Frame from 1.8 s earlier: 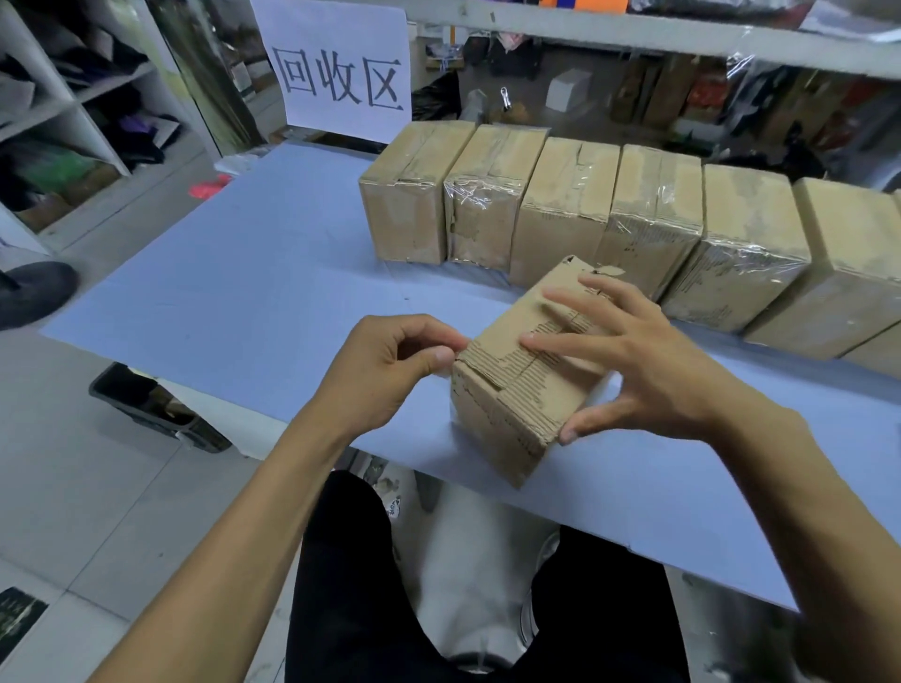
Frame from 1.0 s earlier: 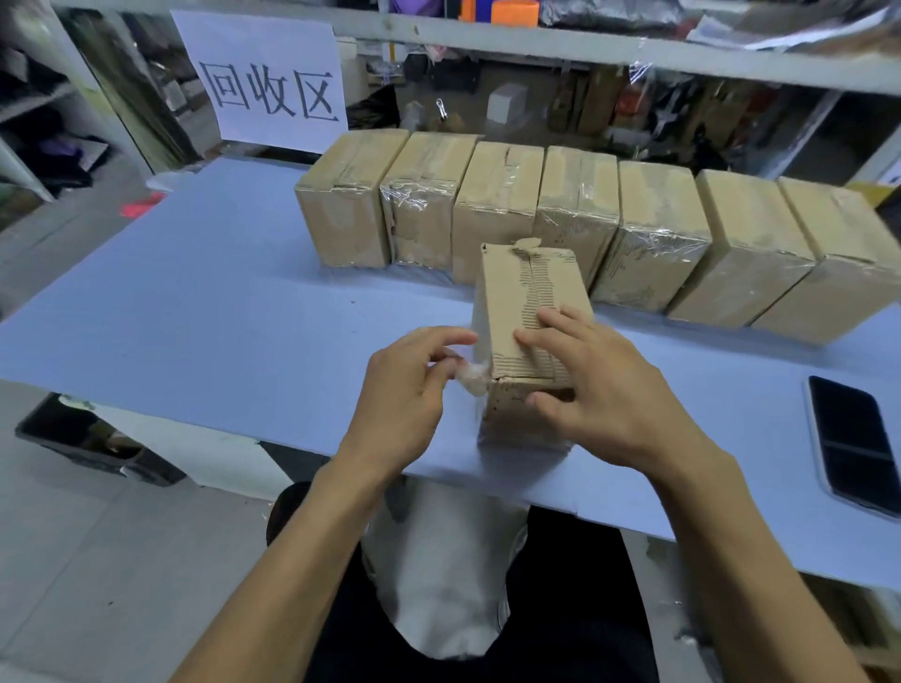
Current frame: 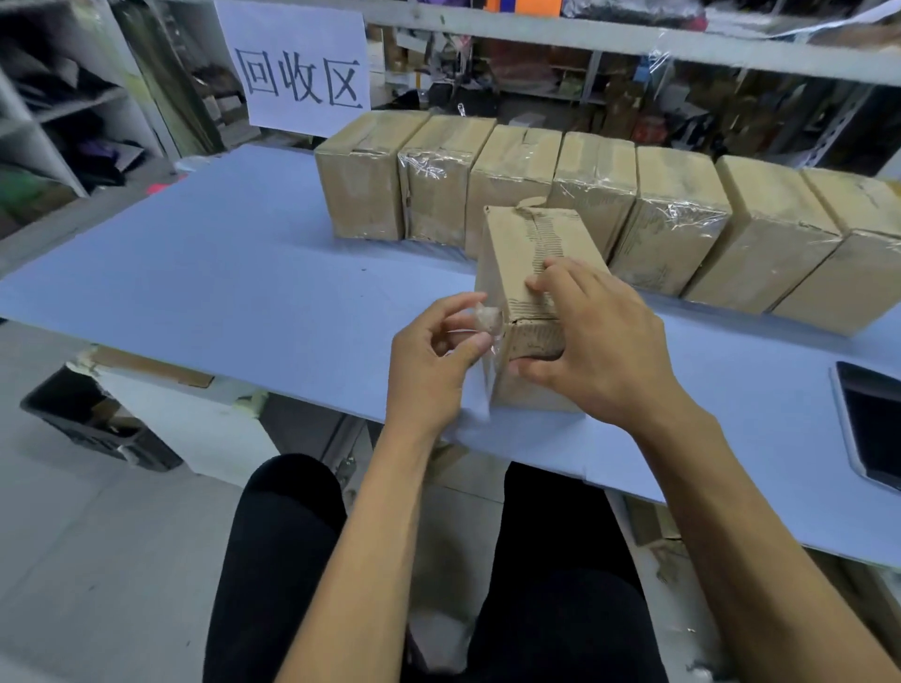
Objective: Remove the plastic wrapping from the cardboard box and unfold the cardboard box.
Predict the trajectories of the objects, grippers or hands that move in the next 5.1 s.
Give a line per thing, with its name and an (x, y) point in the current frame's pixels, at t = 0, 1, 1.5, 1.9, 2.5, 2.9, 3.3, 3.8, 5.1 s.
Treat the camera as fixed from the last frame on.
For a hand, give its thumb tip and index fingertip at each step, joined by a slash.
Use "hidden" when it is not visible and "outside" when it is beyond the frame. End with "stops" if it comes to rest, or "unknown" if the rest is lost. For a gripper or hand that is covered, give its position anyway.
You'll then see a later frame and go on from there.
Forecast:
brown cardboard box: (532, 303) (557, 281) (575, 305) (563, 306) (448, 295) (456, 327) (459, 324) (454, 313) (458, 324)
crumpled ball of clear tape: (487, 318) (535, 318) (632, 341) stops
left hand: (480, 341)/(485, 299) (537, 306)/(533, 334) (604, 315)/(574, 283) (585, 336)/(528, 248) (447, 323)/(374, 256) (390, 337)/(410, 324) (407, 344)/(421, 312) (460, 359)/(476, 350) (475, 317)/(495, 321)
right hand: (509, 371)/(536, 297) (521, 340)/(524, 316) (637, 343)/(628, 330) (667, 324)/(669, 285) (481, 339)/(486, 299) (488, 388)/(516, 321) (509, 383)/(514, 351) (516, 360)/(513, 355) (503, 351)/(498, 351)

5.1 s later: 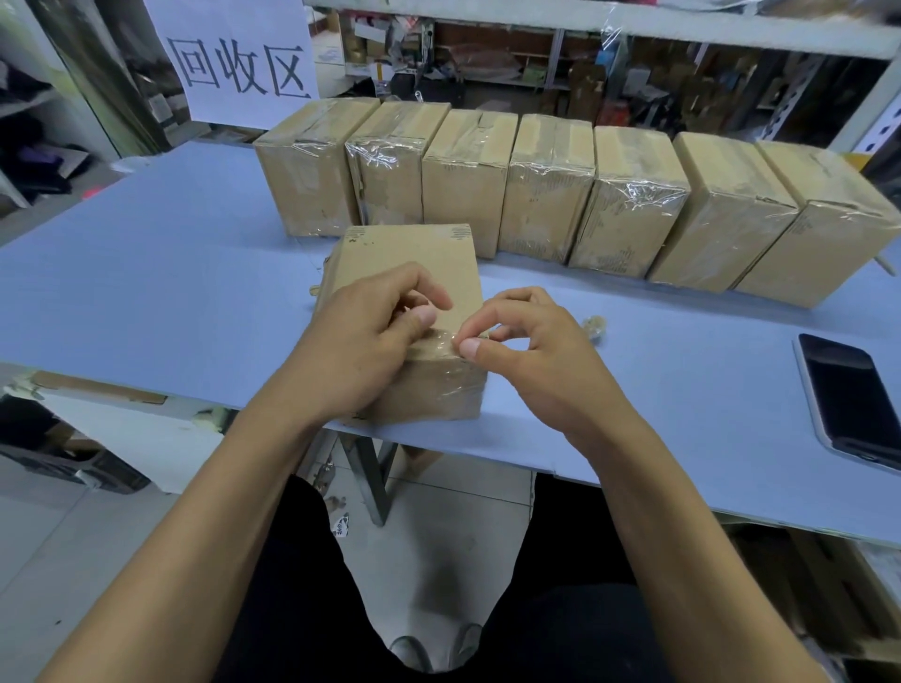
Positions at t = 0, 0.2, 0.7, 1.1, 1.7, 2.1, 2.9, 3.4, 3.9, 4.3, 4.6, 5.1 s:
brown cardboard box: (408, 321) (407, 324) (403, 316) (398, 316) (391, 306) (403, 294) (404, 308) (401, 305) (398, 306) (393, 307) (398, 304) (401, 306)
strip of clear packing tape: (450, 355) (455, 362) (471, 361) (488, 356) (473, 347) (411, 321) (429, 322) (425, 344) (433, 331) (430, 326) (436, 328) (440, 328)
left hand: (428, 313)/(449, 315) (434, 335)/(453, 328) (457, 370)/(477, 299) (457, 367)/(490, 307) (445, 350)/(484, 286) (409, 354)/(386, 290) (385, 370)/(363, 303) (381, 378)/(369, 301) (385, 380)/(370, 300) (386, 379)/(369, 301) (392, 373)/(373, 299) (388, 381)/(370, 300)
right hand: (459, 347)/(453, 348) (466, 356)/(460, 356) (520, 342)/(489, 345) (497, 359)/(515, 329) (484, 353)/(495, 371) (418, 340)/(430, 340) (462, 341)/(468, 333) (384, 413)/(431, 356) (418, 346)/(460, 354) (434, 341)/(464, 345) (384, 374)/(454, 349) (424, 348)/(474, 344)

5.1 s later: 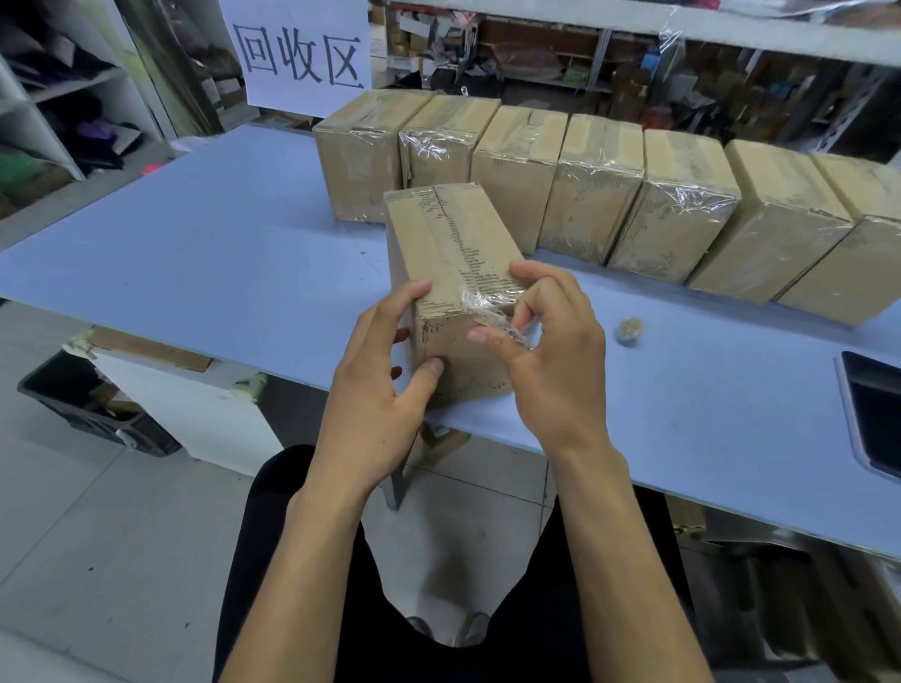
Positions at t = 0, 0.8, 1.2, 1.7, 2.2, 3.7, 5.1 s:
brown cardboard box: (453, 289) (459, 290) (464, 287) (465, 301) (464, 300) (473, 311) (471, 310)
strip of clear packing tape: (489, 313) (499, 310) (495, 300) (520, 302) (510, 299) (529, 283) (533, 280)
left hand: (434, 360)/(426, 281) (439, 360)/(434, 278) (454, 347)/(437, 281) (513, 305)/(523, 290) (486, 312)/(523, 290) (550, 256)/(526, 271) (545, 258)/(524, 276)
right hand: (471, 331)/(521, 330) (491, 322)/(531, 304) (479, 347)/(551, 212) (478, 338)/(523, 266) (460, 346)/(510, 277) (523, 315)/(530, 275) (534, 332)/(525, 311)

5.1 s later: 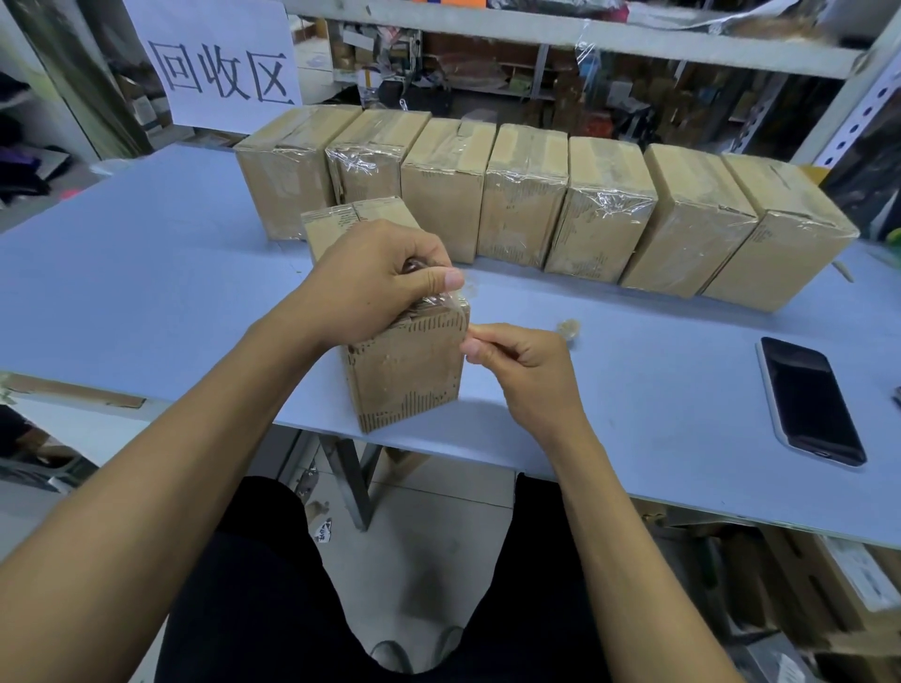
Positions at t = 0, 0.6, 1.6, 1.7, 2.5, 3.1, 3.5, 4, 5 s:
brown cardboard box: (397, 327) (400, 319) (400, 315) (401, 315) (370, 333) (376, 344) (373, 350) (370, 349) (358, 351)
strip of clear packing tape: (453, 293) (469, 264) (394, 240) (374, 238) (398, 277) (403, 282) (387, 273) (367, 285) (316, 268)
left hand: (461, 271)/(446, 290) (467, 256)/(467, 274) (418, 234)/(428, 247) (404, 233)/(413, 227) (413, 245)/(404, 266) (413, 262)/(412, 270) (390, 253)/(393, 246) (377, 265)/(366, 246) (335, 274)/(322, 261)
right hand: (465, 343)/(453, 324) (482, 265)/(488, 249) (432, 329)/(438, 284) (431, 332)/(443, 286) (415, 363)/(425, 287) (391, 329)/(420, 239) (352, 365)/(410, 258) (327, 369)/(413, 271) (306, 375)/(374, 284)

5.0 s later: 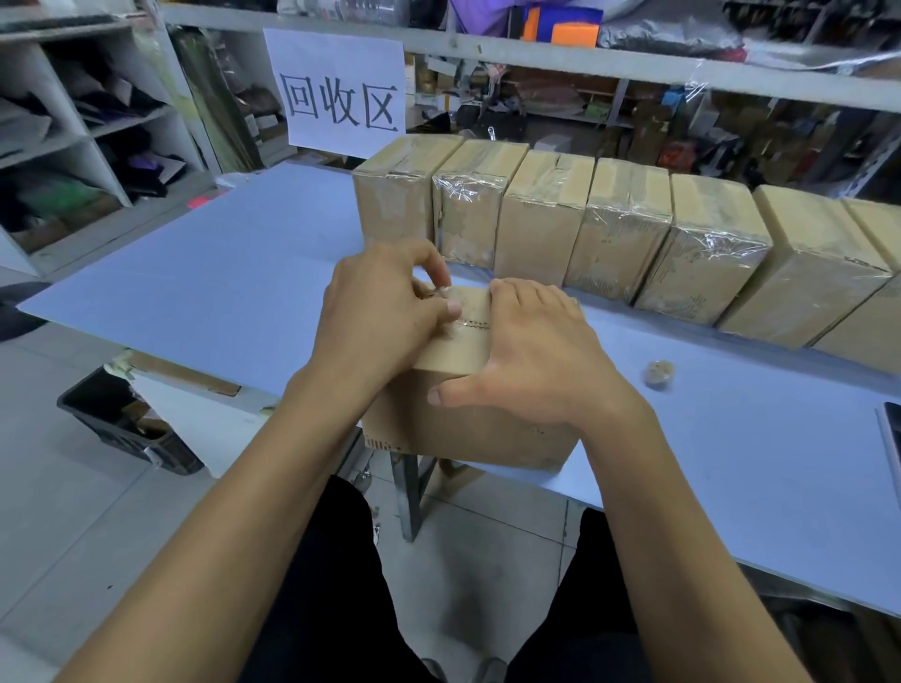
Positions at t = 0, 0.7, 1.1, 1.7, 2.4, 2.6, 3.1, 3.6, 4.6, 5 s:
strip of clear packing tape: (442, 293) (444, 302) (436, 319) (412, 285) (378, 301) (379, 307) (364, 314) (362, 318) (362, 354) (349, 352)
left hand: (458, 300)/(448, 287) (456, 283)/(447, 277) (450, 287)/(435, 278) (432, 270)/(424, 283) (412, 282)/(390, 281) (395, 295)/(388, 278) (361, 299)/(356, 293) (349, 318)/(362, 316) (361, 350)/(396, 344) (341, 353)/(361, 360)
right hand: (423, 392)/(484, 310) (423, 390)/(485, 309) (424, 390)/(488, 309) (421, 391)/(485, 313) (358, 384)/(409, 297) (360, 384)/(409, 296) (361, 386)/(408, 290) (360, 386)/(410, 293) (377, 404)/(387, 287) (384, 407)/(389, 283)

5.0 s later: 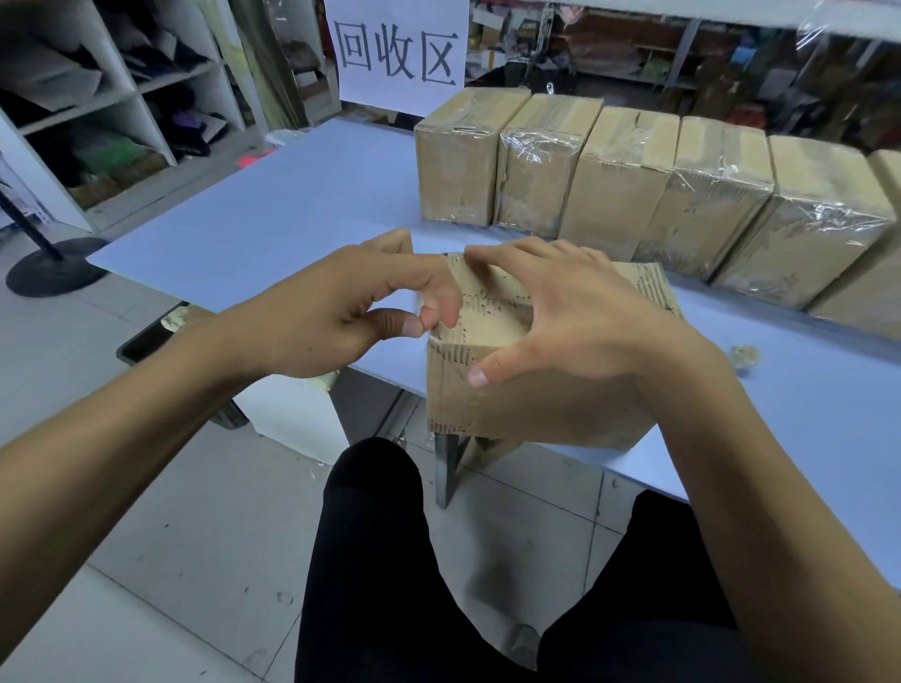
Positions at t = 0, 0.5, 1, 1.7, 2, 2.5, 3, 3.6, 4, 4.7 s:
strip of clear packing tape: (431, 318) (428, 314) (420, 283) (423, 278) (423, 280) (424, 277) (424, 278) (425, 273) (419, 291) (429, 265)
left hand: (421, 319)/(446, 327) (409, 323)/(420, 313) (449, 370)/(421, 378) (410, 350)/(403, 366) (415, 331)/(389, 339) (407, 361)/(398, 338) (475, 395)/(416, 319) (490, 373)/(429, 291) (372, 347)/(353, 320) (501, 357)/(442, 269)
right hand: (464, 378)/(467, 246) (464, 378)/(464, 246) (458, 364)/(464, 240) (457, 364)/(465, 241) (457, 361)/(465, 242) (460, 358)/(468, 241) (459, 358)/(466, 243) (452, 362)/(465, 243) (459, 356)/(468, 240) (457, 349)/(472, 245)

